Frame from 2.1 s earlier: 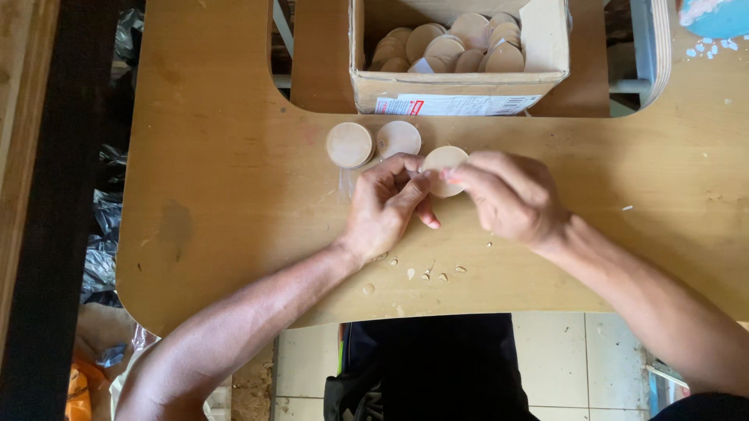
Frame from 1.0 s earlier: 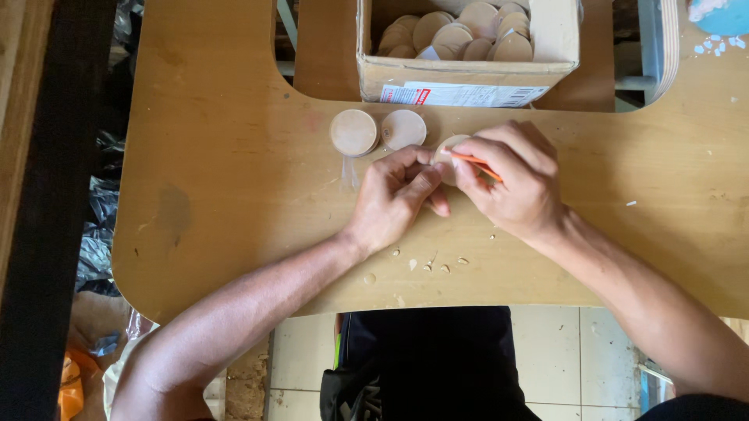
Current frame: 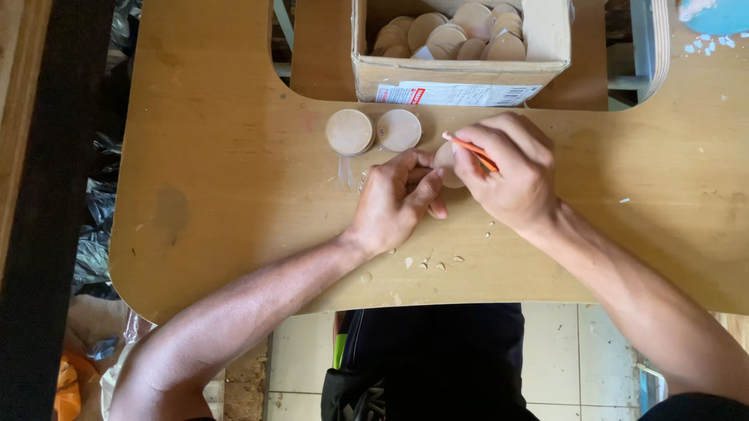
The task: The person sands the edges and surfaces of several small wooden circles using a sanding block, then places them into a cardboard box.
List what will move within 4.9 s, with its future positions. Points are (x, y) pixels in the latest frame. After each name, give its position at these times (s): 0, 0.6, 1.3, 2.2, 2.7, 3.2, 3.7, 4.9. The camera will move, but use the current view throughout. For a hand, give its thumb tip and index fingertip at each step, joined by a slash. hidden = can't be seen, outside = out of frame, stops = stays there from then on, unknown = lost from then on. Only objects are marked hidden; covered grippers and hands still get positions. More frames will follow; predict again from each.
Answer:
orange sanding block: (470, 149) (470, 153) (470, 159) (473, 145) (466, 145) (450, 157) (464, 147) (444, 148)
left hand: (441, 177)/(448, 174) (440, 177)/(448, 176) (437, 174)/(445, 171) (424, 165)/(433, 164) (429, 167)/(438, 166) (429, 170)/(438, 168) (423, 165)/(432, 162) (422, 163)/(433, 161)
right hand: (460, 134)/(459, 135) (457, 142)/(457, 142) (456, 149)/(452, 145) (474, 154)/(451, 143) (463, 153)/(445, 134) (443, 163)/(425, 147) (463, 149)/(440, 137) (460, 153)/(434, 142)

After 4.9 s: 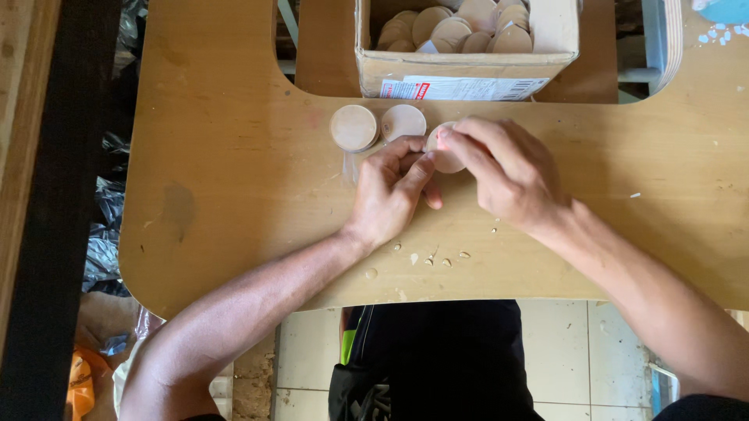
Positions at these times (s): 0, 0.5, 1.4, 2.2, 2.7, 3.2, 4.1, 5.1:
small wooden disc: (449, 147) (451, 142) (452, 134) (447, 133) (445, 132) (443, 131) (441, 127) (444, 137)
orange sanding block: (451, 140) (477, 131) (472, 153) (461, 142) (461, 141) (458, 135) (448, 157) (470, 128)
right hand: (466, 146)/(440, 134) (482, 138)/(458, 123) (462, 161)/(452, 153) (465, 147)/(468, 132) (461, 156)/(463, 129) (456, 159)/(454, 131) (449, 171)/(451, 158) (471, 140)/(472, 130)

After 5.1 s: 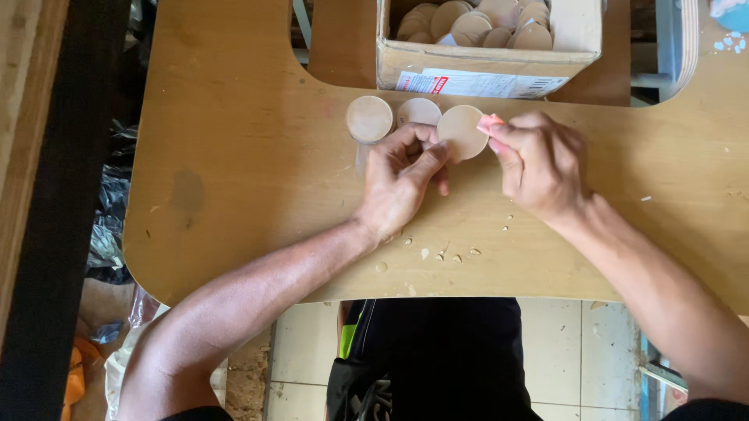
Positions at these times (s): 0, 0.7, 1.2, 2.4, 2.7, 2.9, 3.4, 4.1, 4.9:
orange sanding block: (491, 124) (475, 150) (484, 139) (478, 146) (470, 155) (486, 128) (477, 136) (469, 148) (461, 153)
left hand: (444, 144)/(448, 150) (438, 143)/(448, 148) (433, 144)/(448, 148) (441, 148)/(452, 138) (438, 149)/(458, 141) (443, 149)/(465, 143) (445, 152)/(465, 145) (442, 152)/(462, 141) (452, 173)/(459, 143)
right hand: (492, 136)/(493, 125) (475, 152)/(473, 151) (480, 149)/(478, 138) (474, 155)/(476, 153) (472, 164)/(475, 159) (484, 140)/(490, 132) (480, 152)/(476, 138) (473, 156)/(465, 149) (466, 168)/(450, 150)

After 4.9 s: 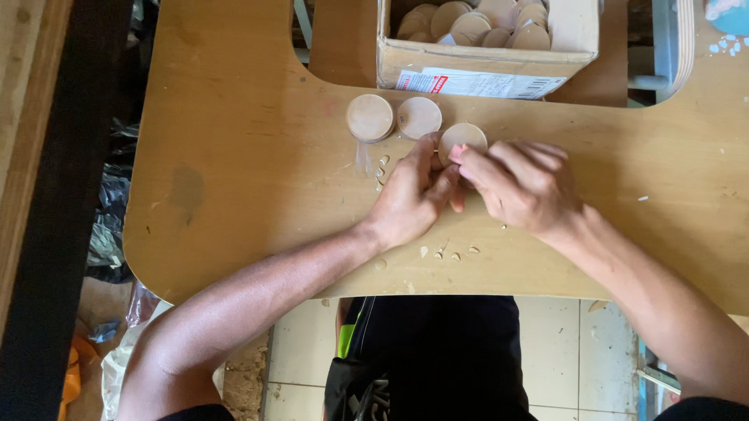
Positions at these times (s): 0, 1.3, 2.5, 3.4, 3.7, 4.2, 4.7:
orange sanding block: (460, 152) (457, 152) (457, 151) (465, 152) (476, 136) (465, 145) (463, 147)
left hand: (451, 173)/(458, 143) (454, 177)/(465, 167) (452, 178)/(465, 170) (446, 164)/(456, 145) (449, 167)/(459, 151) (457, 175)/(467, 170) (457, 175)/(469, 172)
right hand: (465, 168)/(450, 149) (458, 168)/(442, 153) (461, 165)/(442, 155) (472, 162)/(452, 147) (482, 150)/(465, 131) (475, 158)/(455, 145) (469, 161)/(454, 147)

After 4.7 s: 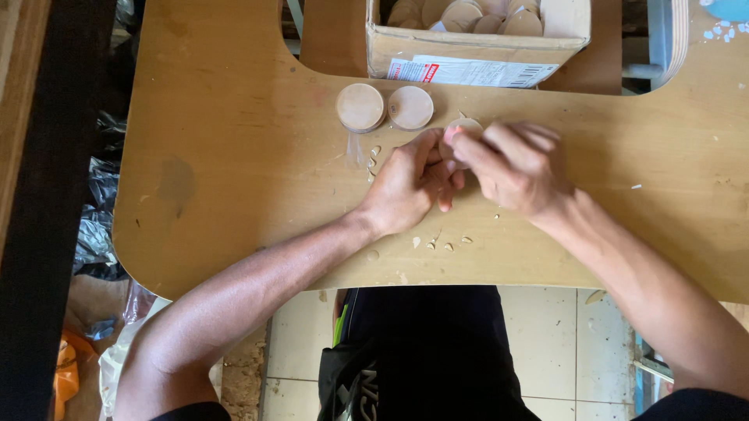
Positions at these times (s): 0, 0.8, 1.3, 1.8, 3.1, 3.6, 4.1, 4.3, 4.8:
small wooden disc: (462, 141) (459, 144) (453, 129) (449, 125) (449, 138) stops
orange sanding block: (454, 134) (461, 123) (463, 132) (462, 137) (461, 148) (461, 148) (462, 144) (466, 137) (457, 152)
left hand: (449, 164)/(462, 161) (451, 165)/(463, 156) (441, 151)/(453, 130) (434, 148)/(443, 124) (427, 138)/(441, 151) stops
right hand: (460, 148)/(445, 134) (470, 137)/(447, 116) (467, 144)/(450, 130) (466, 151)/(448, 135) (462, 154)/(454, 157) (462, 156)/(451, 152) (461, 148)/(457, 146) (465, 142)/(465, 142) (455, 160)/(457, 161)

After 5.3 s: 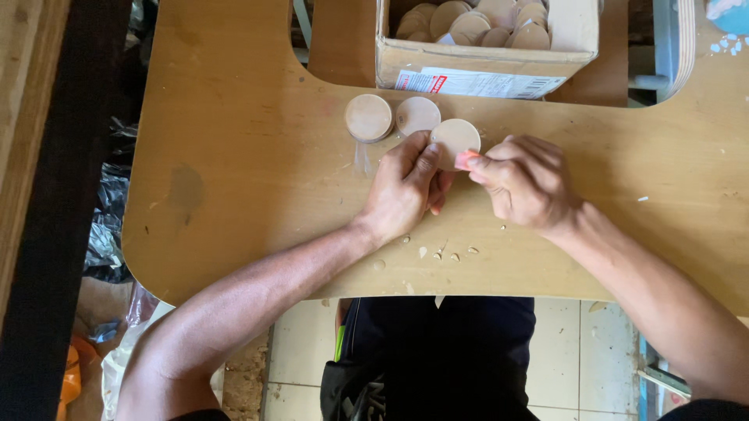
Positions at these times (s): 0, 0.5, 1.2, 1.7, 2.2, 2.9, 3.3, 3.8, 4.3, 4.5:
small wooden disc: (455, 144) (454, 144) (454, 150) (460, 137) (459, 150) (461, 142) (465, 156) stops
orange sanding block: (468, 159) (477, 151) (464, 168) (484, 140) (479, 148) (475, 140) (477, 138) (478, 140) (488, 140) (488, 143)
left hand: (431, 148)/(447, 161) (431, 147)/(448, 161) (431, 147)/(452, 160) (450, 153)/(461, 163) (435, 149)/(452, 171) (449, 160)/(457, 174) (453, 173)/(455, 189) (456, 176)/(459, 188) (457, 174)/(463, 182) (457, 175)/(463, 183)
right hand: (469, 166)/(467, 161) (476, 154)/(474, 153) (465, 178)/(462, 173) (481, 145)/(480, 135) (483, 150)/(479, 152) (476, 149)/(475, 143) (479, 146)/(481, 146) stops

